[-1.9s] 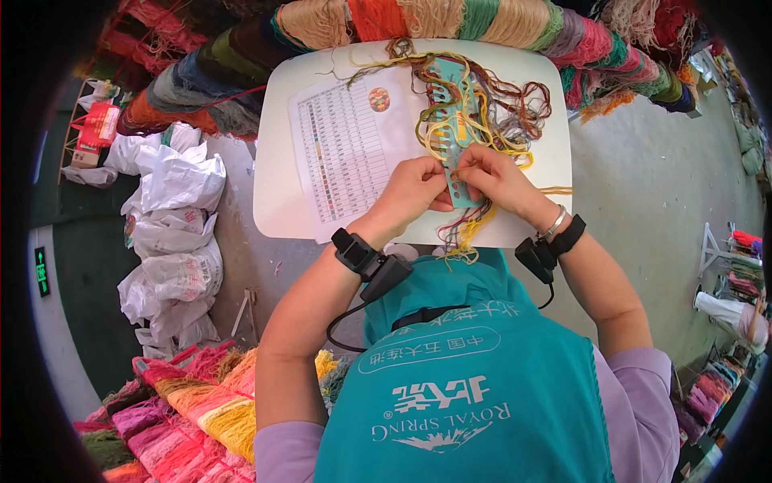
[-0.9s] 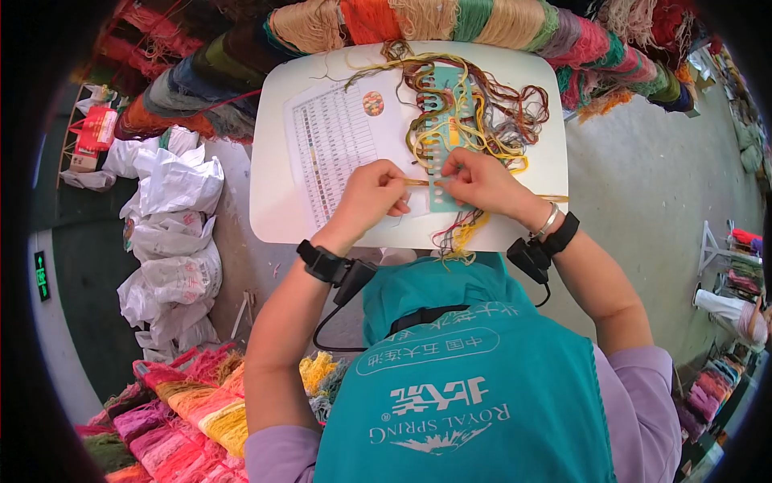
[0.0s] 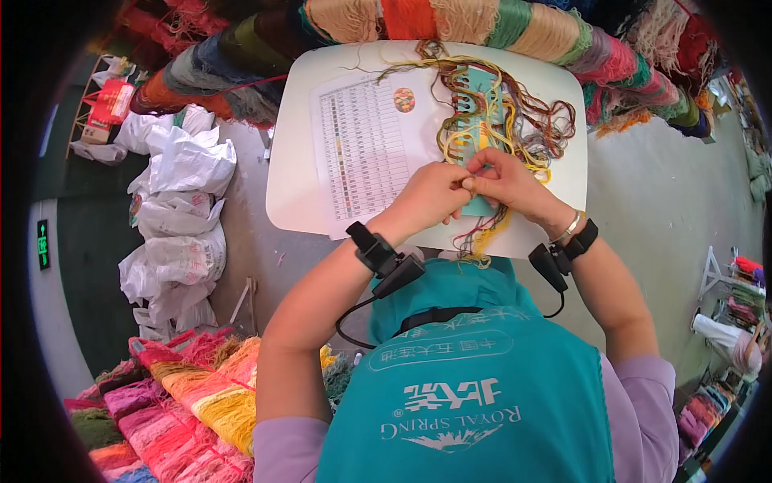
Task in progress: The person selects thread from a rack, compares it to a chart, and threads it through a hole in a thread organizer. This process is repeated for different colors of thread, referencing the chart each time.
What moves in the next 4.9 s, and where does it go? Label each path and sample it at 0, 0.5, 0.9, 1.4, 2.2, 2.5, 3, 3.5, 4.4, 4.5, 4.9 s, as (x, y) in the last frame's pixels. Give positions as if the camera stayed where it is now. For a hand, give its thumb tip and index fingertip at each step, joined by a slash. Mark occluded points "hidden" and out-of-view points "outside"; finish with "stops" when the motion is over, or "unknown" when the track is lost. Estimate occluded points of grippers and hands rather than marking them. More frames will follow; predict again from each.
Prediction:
teal thread organizer card: (478, 139) (479, 142) (477, 140) (477, 141) (477, 141) (475, 141) (475, 140) (476, 139) (472, 124) (475, 125) (480, 118)
golden brown thread: (470, 181) (394, 173) (333, 115) (369, 133) stops
left hand: (471, 190)/(469, 199) (318, 151)/(304, 171) (193, 80)/(209, 69) (334, 183)/(339, 165) (332, 184)/(342, 170) (331, 184)/(343, 171) (332, 189)/(346, 177) (333, 199)/(349, 182) (345, 208)/(364, 190) (351, 210)/(369, 189) (363, 212)/(375, 188)
right hand: (465, 181)/(472, 176) (466, 185)/(472, 175) (466, 191)/(469, 177) (466, 190)/(468, 177) (464, 186)/(467, 180) (463, 186)/(466, 179) (464, 186)/(466, 180) (466, 183)/(469, 179) (477, 183)/(483, 170) (492, 178)/(495, 166) (721, 82)/(718, 81)

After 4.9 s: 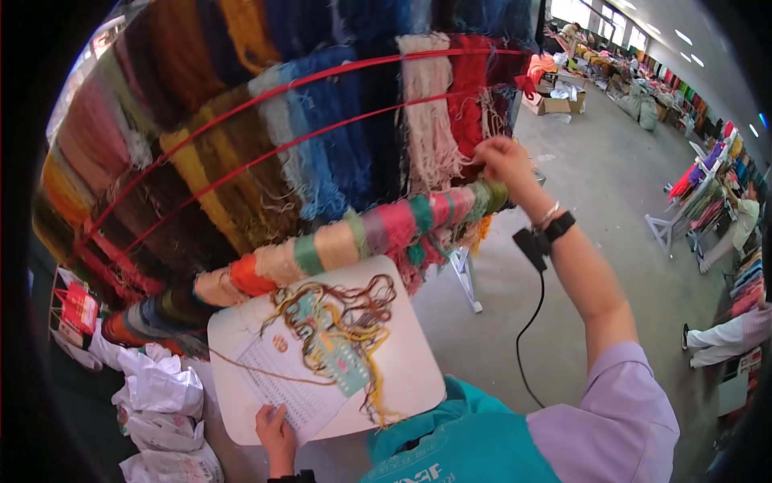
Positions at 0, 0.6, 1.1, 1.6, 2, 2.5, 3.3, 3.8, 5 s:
dark maroon thread: hidden hidden (516, 83) (531, 93) (533, 279) (513, 343) (377, 355) (341, 374) (343, 370)
left hand: (282, 425)/(282, 408) (286, 424)/(283, 407) (287, 427)/(283, 408) (289, 428)/(282, 408) (291, 428)/(283, 408) (292, 391)/(292, 378) (367, 366)/(377, 364) (334, 381)/(331, 374) (333, 384)/(334, 379)
right hand: (478, 150)/(477, 152) (514, 73)/(514, 73) (520, 73)/(522, 73) (538, 92)/(539, 93) (541, 337)/(541, 338) (500, 315)/(500, 315) (361, 343)/(363, 346) (341, 381)/(338, 376) (340, 373)/(339, 371)

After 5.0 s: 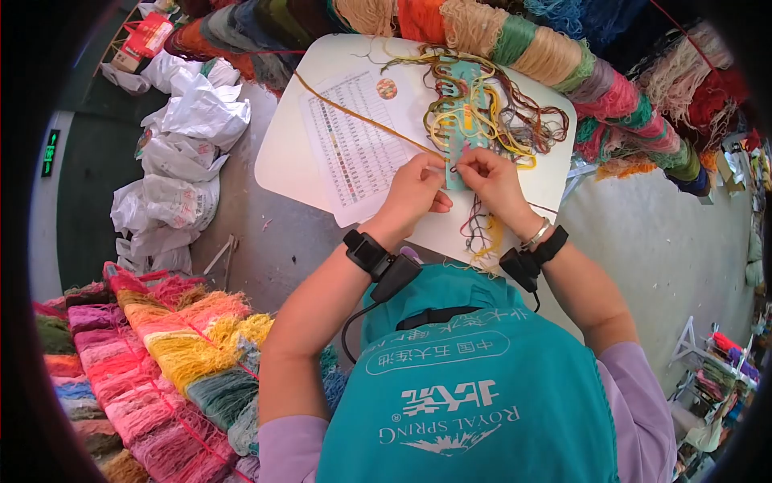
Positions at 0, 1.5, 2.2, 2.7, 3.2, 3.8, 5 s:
dark maroon thread: (458, 169) (397, 159) (359, 131) stops
left hand: (444, 175)/(447, 171) (350, 144)/(332, 161) (326, 165)/(332, 154) (357, 185)/(366, 159) (364, 190)/(371, 160) stops
right hand: (460, 169)/(458, 166) (447, 166)/(459, 164) (450, 175)/(460, 163) (451, 176)/(459, 162) (692, 119)/(688, 118) unknown

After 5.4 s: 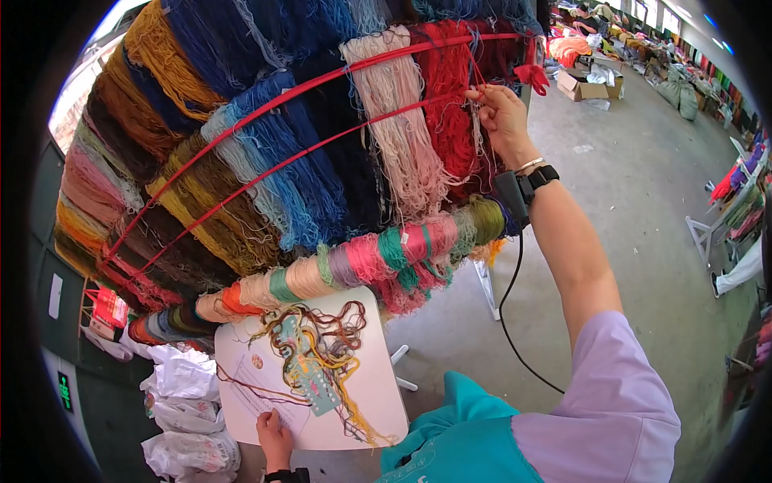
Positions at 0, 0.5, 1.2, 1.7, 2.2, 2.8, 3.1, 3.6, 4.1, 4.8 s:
right hand: (487, 87)/(483, 87) (466, 88)/(473, 80) (473, 86)/(476, 88) (474, 87)/(475, 87) (476, 84)/(478, 82) (478, 79)/(474, 81) (484, 78)/(480, 80) (478, 77)/(476, 78) (466, 82)/(469, 78) (474, 87)/(475, 85)

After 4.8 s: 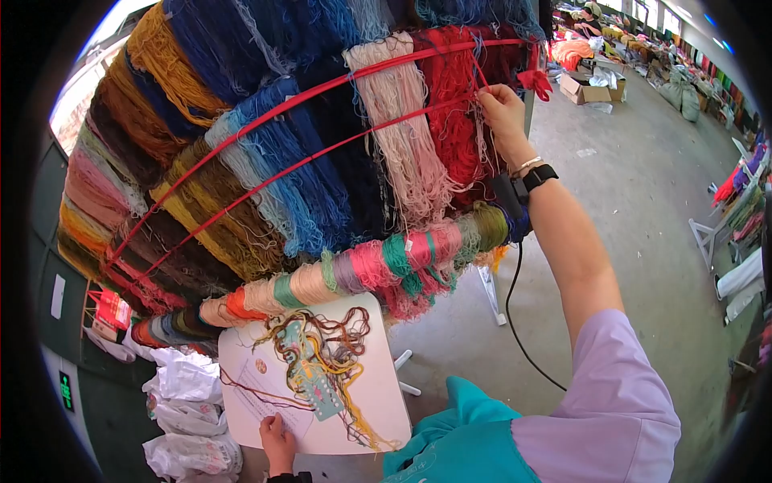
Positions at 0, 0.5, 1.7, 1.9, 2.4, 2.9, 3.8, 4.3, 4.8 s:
bright red thread: (481, 75) (481, 75) (501, 259) (534, 392) (386, 389) (343, 398) (314, 410) (325, 402) (325, 405)
left hand: (285, 434)/(278, 416) (284, 434)/(278, 416) (283, 435)/(277, 416) (281, 433)/(276, 417) (344, 416)/(349, 398) (332, 417)/(339, 411) (303, 414)/(309, 414) (300, 417)/(310, 410) (314, 421)/(317, 415)
right hand: (477, 94)/(478, 92) (483, 91)/(487, 92) (508, 367)/(507, 366) (546, 455)/(544, 452) (380, 397)/(382, 394) (329, 403)/(333, 405) (308, 416)/(308, 411) (319, 408)/(319, 407) (321, 411)/(322, 409)

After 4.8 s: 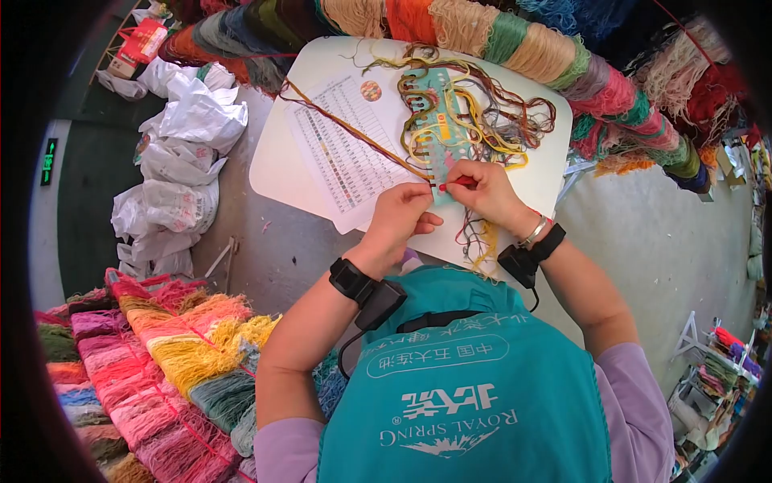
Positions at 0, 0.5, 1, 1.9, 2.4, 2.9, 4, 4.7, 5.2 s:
teal thread organizer card: (442, 133) (444, 133) (445, 132) (443, 131) (441, 133) (437, 134) (751, 204) (687, 224) (698, 213)
bright red thread: (456, 182) (458, 182) (421, 192) (442, 189) (340, 196) (335, 171) hidden hidden hidden
left hand: (431, 197)/(431, 191) (433, 191)/(437, 183) (406, 193)/(410, 194) (442, 192)/(445, 195) (236, 197)/(228, 217) (307, 193)/(310, 185) (347, 219)/(350, 205) (671, 234)/(661, 224) (677, 228)/(670, 220)
right hand: (451, 188)/(452, 186) (451, 191)/(452, 186) (445, 194)/(446, 186) (438, 183)/(443, 174) (444, 190)/(442, 173) (458, 151)/(430, 137) (753, 214)/(748, 181) (685, 233)/(684, 229) (659, 222)/(653, 220)

